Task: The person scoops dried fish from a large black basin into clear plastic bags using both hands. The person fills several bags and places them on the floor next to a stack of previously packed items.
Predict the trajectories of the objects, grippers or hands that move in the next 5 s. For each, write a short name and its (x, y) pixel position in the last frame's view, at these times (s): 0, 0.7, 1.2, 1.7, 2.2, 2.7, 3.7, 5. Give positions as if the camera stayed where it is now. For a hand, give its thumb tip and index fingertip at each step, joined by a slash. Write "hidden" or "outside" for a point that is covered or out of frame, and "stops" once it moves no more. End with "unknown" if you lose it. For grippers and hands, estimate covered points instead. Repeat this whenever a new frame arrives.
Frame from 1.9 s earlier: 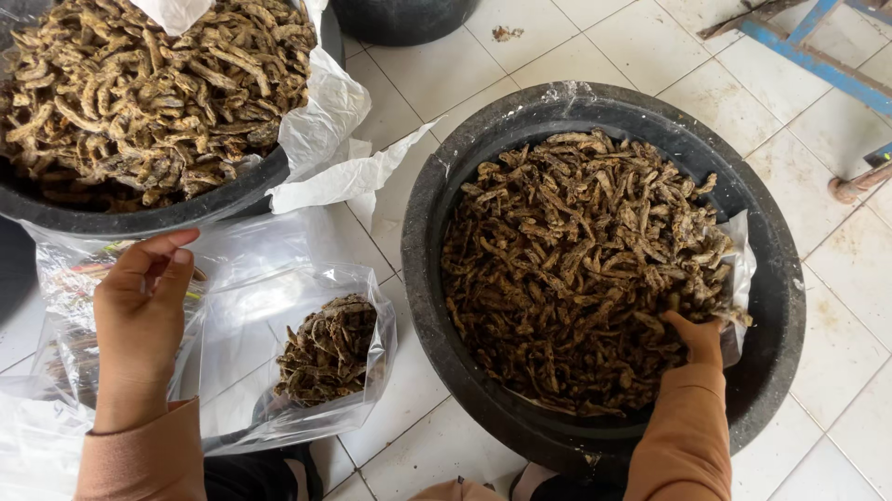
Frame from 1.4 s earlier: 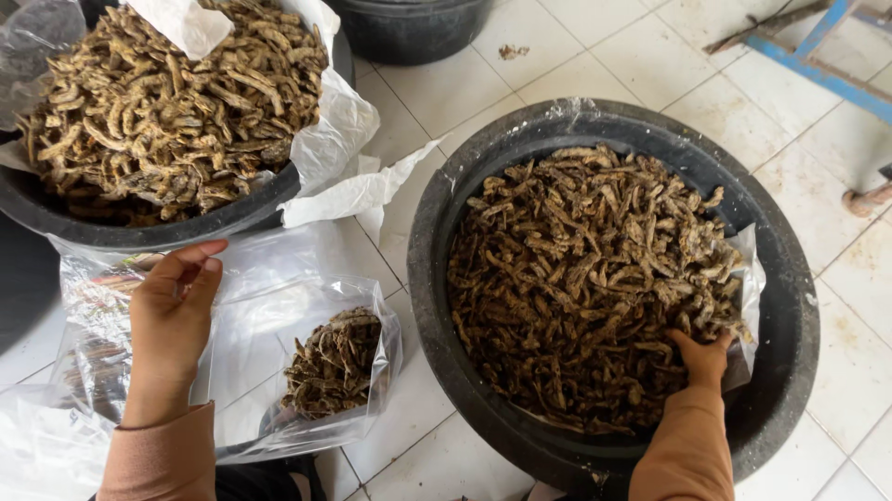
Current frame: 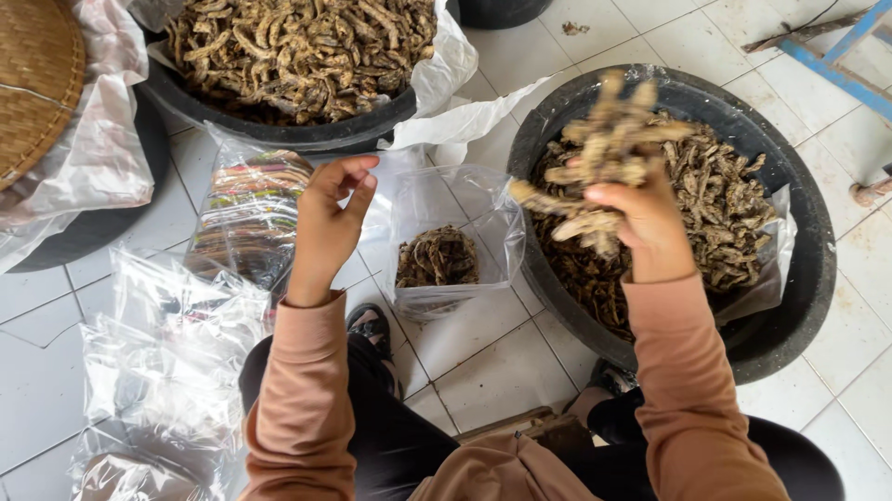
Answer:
handful of dried fish: (599, 164) (454, 240) hidden hidden hidden hidden hidden hidden
handful of dried fish: hidden hidden hidden hidden hidden hidden (670, 295) (691, 292)
left hand: (373, 179)/(374, 160) (378, 173)/(376, 153) (391, 175)/(391, 157) (356, 174)/(356, 160) (374, 166)/(372, 153) (366, 170)/(366, 157) (361, 172)/(359, 158) (371, 162)/(370, 147)
right hand: (593, 190)/(592, 154) (451, 262)/(466, 237) (450, 232)/(451, 199) (695, 258)/(709, 265) (656, 299)/(695, 310) (655, 295)/(694, 302) (638, 300)/(701, 298) (698, 276)/(692, 274)

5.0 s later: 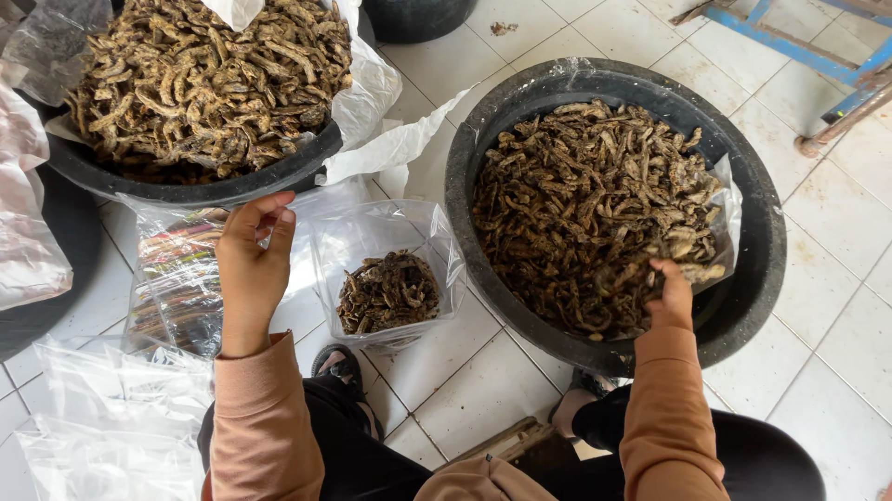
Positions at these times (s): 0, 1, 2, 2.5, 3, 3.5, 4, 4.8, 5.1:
handful of dried fish: (652, 276) (385, 268) hidden hidden hidden hidden hidden hidden hidden
handful of dried fish: hidden hidden hidden hidden hidden (586, 308) (588, 295) (512, 207) (379, 269)
left hand: (290, 213)/(287, 198) (261, 228)/(254, 211) (353, 214)/(352, 199) (349, 216)/(346, 199) (342, 219)/(338, 201) (332, 217)/(328, 200) (329, 215)/(325, 199) (385, 348)/(389, 337) (374, 340)/(379, 351)
right hand: (656, 259)/(651, 257) (368, 282)/(379, 233) (613, 279)/(640, 287) (575, 306)/(604, 307) (562, 339)/(583, 295) (564, 337)/(584, 303) (581, 313)/(599, 291) (511, 220)/(512, 182) (354, 273)/(376, 257)

